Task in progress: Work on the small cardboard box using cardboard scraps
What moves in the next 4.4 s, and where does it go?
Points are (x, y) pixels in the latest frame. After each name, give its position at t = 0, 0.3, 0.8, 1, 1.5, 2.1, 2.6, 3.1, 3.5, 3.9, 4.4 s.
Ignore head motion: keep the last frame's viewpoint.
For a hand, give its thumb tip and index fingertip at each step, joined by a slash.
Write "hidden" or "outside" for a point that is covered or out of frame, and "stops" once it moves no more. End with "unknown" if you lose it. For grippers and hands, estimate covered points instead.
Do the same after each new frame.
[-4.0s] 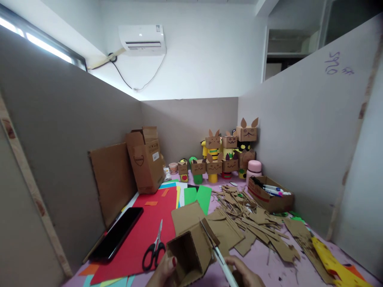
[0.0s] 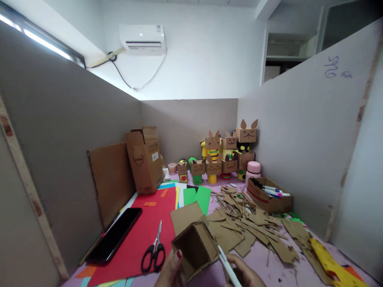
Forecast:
small cardboard box: (195, 251) (195, 251) (197, 251) (196, 250) (200, 255) (224, 269) (225, 275) (236, 285) outside outside outside
white-handled scissors: hidden hidden hidden (234, 244) (247, 240) (261, 251) stops
cardboard offcut strip: (211, 237) (211, 235) (224, 254) stops
left hand: (181, 247)/(191, 224) (181, 248)/(193, 234) (182, 247)/(194, 231) (181, 247)/(192, 230) (189, 252)/(196, 238) outside/(226, 252) (211, 281)/(218, 248) outside/(221, 252) (206, 261)/(204, 235) (213, 267)/(216, 248) (181, 239)/(187, 235)

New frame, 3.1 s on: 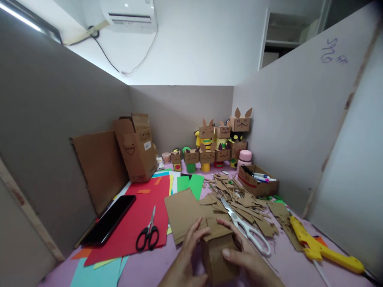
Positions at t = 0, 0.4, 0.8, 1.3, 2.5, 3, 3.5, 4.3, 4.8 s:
small cardboard box: (220, 257) (222, 269) (218, 259) stops
plain cardboard sheet: (214, 215) (214, 215) (214, 215) (214, 215) (214, 215) (214, 215) (206, 213) (216, 198) (212, 189)
left hand: (210, 275)/(209, 231) (195, 239)/(194, 217) (201, 243)/(205, 228) (172, 222)/(178, 218) (168, 227)/(173, 223) (186, 235)/(186, 224) (187, 232)/(185, 222) (167, 226)/(177, 213) (181, 223)/(180, 211)
right hand: (227, 253)/(219, 222) outside/(222, 233) (233, 284)/(230, 225) (189, 271)/(196, 230) (249, 239)/(243, 220) (245, 232)/(238, 214) (225, 216)/(226, 216) (234, 203)/(240, 201) (230, 203)/(232, 200)

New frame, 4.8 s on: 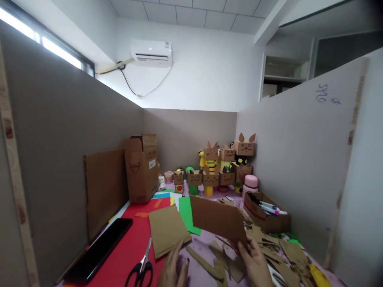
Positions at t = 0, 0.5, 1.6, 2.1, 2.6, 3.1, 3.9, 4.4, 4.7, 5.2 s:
plain cardboard sheet: (218, 219) (194, 238) (229, 231) (224, 236) (216, 254) hidden hidden (222, 220) (222, 220) (211, 262)
cardboard piece with shipping label: (169, 230) (169, 230) (169, 230) (168, 227) (178, 219) (202, 245) (203, 248) (201, 248) (194, 234) (206, 263)
left hand: (182, 260)/(181, 243) (181, 255)/(190, 261) (172, 262)/(177, 241) (157, 253)/(169, 243) (153, 237)/(152, 233) (187, 255)/(185, 247) (190, 260)/(189, 250) (186, 254)/(183, 240) (181, 250)/(182, 245) (186, 271)/(193, 264)
right hand: (238, 239)/(240, 235) (222, 249)/(219, 248) (243, 241)/(245, 235) (237, 243)/(240, 238) (234, 244)/(242, 230) (225, 257)/(219, 247) (222, 257)/(220, 243) (223, 254)/(224, 241) (231, 245)/(231, 242) (236, 242)/(235, 232)

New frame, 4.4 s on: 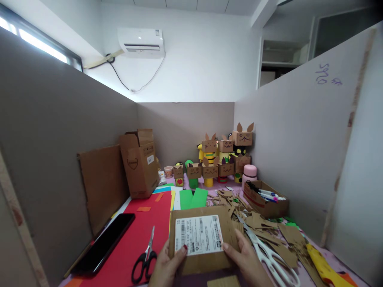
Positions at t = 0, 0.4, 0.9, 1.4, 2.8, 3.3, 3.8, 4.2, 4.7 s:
small cardboard box: (224, 283) (224, 283) hidden hidden outside outside outside outside outside
plain cardboard sheet: (221, 210) (221, 210) (212, 249) (209, 249) (219, 238) stops
cardboard piece with shipping label: (202, 237) (194, 225) (208, 252) (224, 282) outside outside stops
left hand: (187, 244)/(184, 231) (182, 241)/(184, 235) (188, 259)/(195, 252) (181, 256)/(189, 247) outside outside outside/(198, 282) outside/(201, 280) outside/(198, 281)
right hand: (224, 241)/(224, 229) (231, 232)/(231, 229) (236, 229)/(234, 220) (239, 228)/(230, 222) outside/(283, 265) outside/(232, 280) outside outside outside

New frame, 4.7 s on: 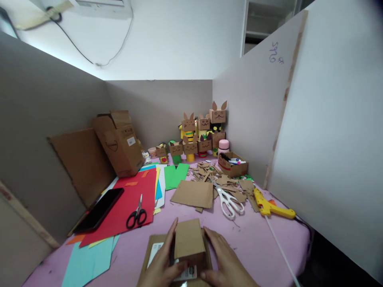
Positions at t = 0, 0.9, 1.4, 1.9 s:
small cardboard box: (190, 242) (197, 248) (209, 235) (220, 222)
cardboard piece with shipping label: (175, 261) (186, 265) (190, 251) (185, 254)
left hand: (185, 260)/(174, 221) (170, 268)/(166, 233) (179, 276)/(169, 252) (174, 236)/(170, 245)
right hand: (202, 279)/(202, 229) (200, 262)/(203, 224) unknown

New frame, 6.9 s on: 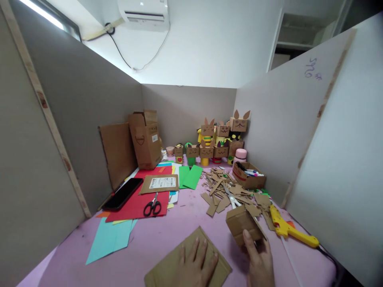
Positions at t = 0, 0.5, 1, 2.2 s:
small cardboard box: (244, 227) (244, 227) (245, 228) (203, 247)
plain cardboard sheet: (189, 265) (188, 263) (188, 262) (180, 273)
right hand: (248, 230)/(255, 222) (249, 231)/(252, 223) (248, 233)/(251, 223) (209, 266)/(204, 229)

